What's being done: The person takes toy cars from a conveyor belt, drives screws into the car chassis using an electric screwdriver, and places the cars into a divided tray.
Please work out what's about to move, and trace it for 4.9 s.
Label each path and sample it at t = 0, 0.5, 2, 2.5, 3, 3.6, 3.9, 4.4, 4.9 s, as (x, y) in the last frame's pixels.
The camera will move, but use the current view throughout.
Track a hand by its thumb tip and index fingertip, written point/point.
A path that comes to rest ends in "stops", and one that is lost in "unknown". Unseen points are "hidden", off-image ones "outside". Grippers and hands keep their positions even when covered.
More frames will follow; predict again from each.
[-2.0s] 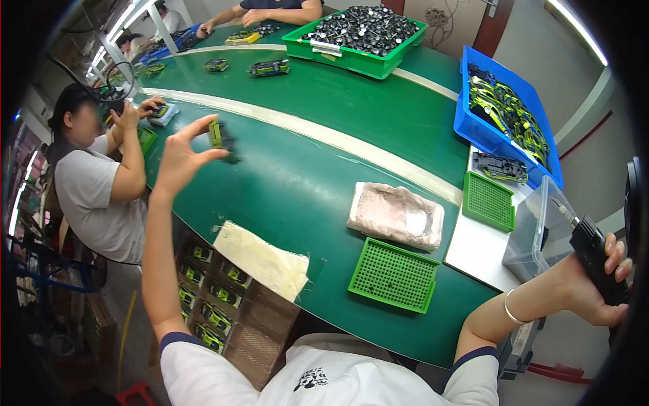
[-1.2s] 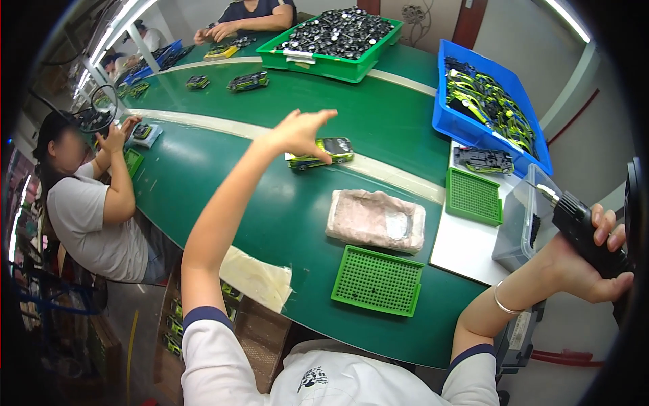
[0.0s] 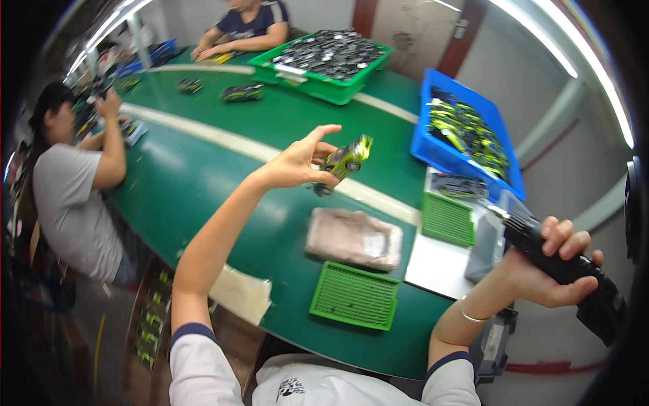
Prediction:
black electric screwdriver: (558, 262) (551, 239) (348, 168) (328, 158) (478, 113) (572, 187) (558, 181) hidden hidden
lime green and black toy car: (343, 164) (310, 149) (328, 226) (323, 217) (255, 187) (259, 153) (306, 144) (193, 172) (204, 189)
left hand: (337, 185)/(339, 131) (315, 188)/(301, 120) (345, 250)/(350, 254) (332, 239)/(346, 239) (248, 205)/(244, 173) (257, 169)/(246, 123) (294, 160)/(286, 123) (187, 188)/(176, 163) (203, 192)/(182, 189)
right hand: (593, 294)/(596, 248) (597, 255)/(586, 210) (355, 247)/(368, 188) (340, 233)/(339, 170) (443, 131)/(444, 119) (595, 158)/(586, 144) (578, 163)/(567, 149) unknown

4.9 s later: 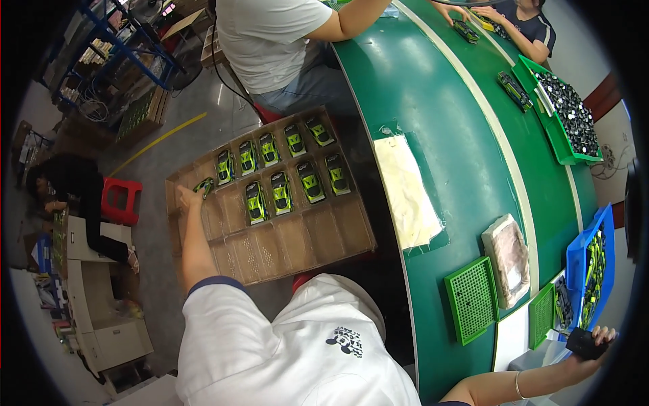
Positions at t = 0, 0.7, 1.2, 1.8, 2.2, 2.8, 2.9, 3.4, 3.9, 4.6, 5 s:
black electric screwdriver: hidden (562, 224) (562, 274) (564, 273) (532, 317) (428, 320) (427, 317) (434, 333) (308, 229) (353, 264) (383, 322)
lime green and black toy car: (514, 91) (514, 91) (228, 152) (359, 270) (356, 275) (340, 274) (340, 273) (337, 274) (332, 279) (338, 275) (340, 274)
left hand: (202, 192)/(180, 189) (225, 150)/(220, 137) (221, 165)/(219, 149) (343, 289)/(349, 272) (345, 291)/(347, 277) (315, 302)/(327, 246) (314, 302)/(328, 249) (310, 298)/(328, 252) (310, 300)/(321, 264) (314, 296)/(328, 255) (313, 297)/(331, 253)

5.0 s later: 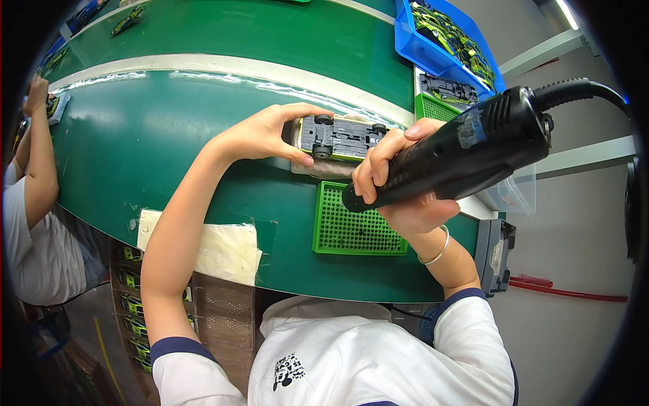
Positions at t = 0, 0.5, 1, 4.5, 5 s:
black electric screwdriver: (454, 152) (530, 172) (493, 99) hidden (590, 199)
lime green and black toy car: (343, 139) (343, 141) (336, 146) outside outside
left hand: (311, 166)/(331, 117) (310, 167)/(330, 117) (307, 170)/(328, 118) (179, 368)/(172, 378) (135, 319)/(124, 327)
right hand: (473, 220)/(408, 125) (546, 252)/(522, 119) (500, 134)/(456, 78) unknown

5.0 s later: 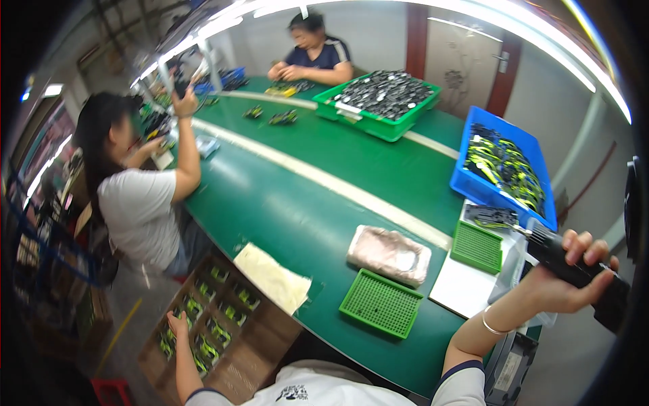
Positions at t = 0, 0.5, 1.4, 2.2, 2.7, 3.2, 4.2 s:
black electric screwdriver: (576, 269) (591, 295) (578, 312) (581, 310) (580, 303) (576, 299) (573, 298)
left hand: (183, 314)/(170, 312) (335, 202)/(330, 183) (365, 210)/(361, 192) (361, 211)/(357, 197) unknown
right hand: (608, 278)/(609, 251) (605, 302)/(613, 272) unknown

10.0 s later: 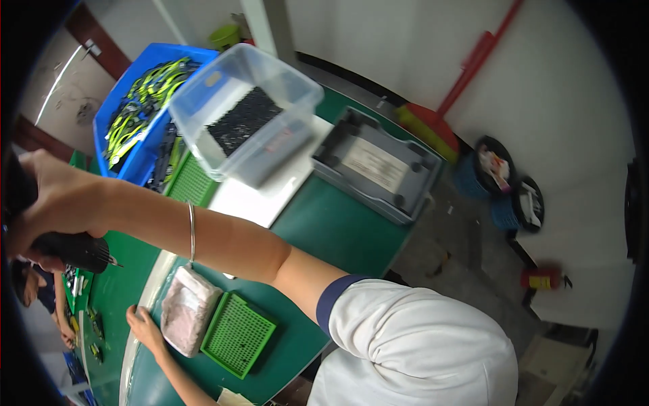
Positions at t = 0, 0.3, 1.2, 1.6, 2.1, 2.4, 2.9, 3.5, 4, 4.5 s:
black electric screwdriver: (61, 244) (81, 273) (74, 225) (103, 230) (103, 258) (98, 245) (103, 266) (104, 249) (98, 256) (92, 264)
left hand: (139, 309)/(130, 307) (125, 300)/(115, 303) (132, 298)/(131, 286) (137, 296)/(136, 286) (146, 295)/(143, 287) (135, 295)/(131, 286) (127, 279)/(126, 261) (131, 274)/(134, 262) (137, 220)/(142, 210) (118, 278)/(120, 263)

